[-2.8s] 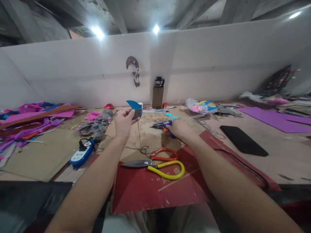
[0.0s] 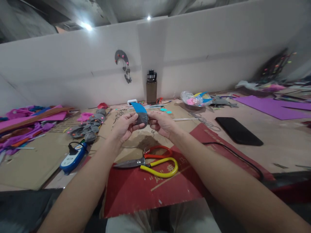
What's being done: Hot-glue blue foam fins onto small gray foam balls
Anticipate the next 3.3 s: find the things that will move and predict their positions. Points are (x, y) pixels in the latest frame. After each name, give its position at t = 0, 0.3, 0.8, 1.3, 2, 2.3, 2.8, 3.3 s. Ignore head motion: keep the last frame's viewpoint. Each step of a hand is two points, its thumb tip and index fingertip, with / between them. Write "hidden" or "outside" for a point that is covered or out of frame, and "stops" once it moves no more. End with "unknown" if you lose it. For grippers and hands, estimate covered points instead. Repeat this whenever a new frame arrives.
left hand: (139, 115)/(140, 114) (138, 115)/(140, 115) (139, 115)/(137, 116) (149, 123)/(144, 119) (141, 117)/(139, 117) (141, 115)/(137, 114) (139, 114)/(137, 114) (136, 112)/(134, 113)
right hand: (147, 113)/(151, 116) (145, 114)/(149, 117) (146, 114)/(151, 118) (146, 114)/(147, 119) (143, 117)/(139, 117) (144, 117)/(141, 117) (144, 118)/(140, 116) (142, 121)/(135, 115)

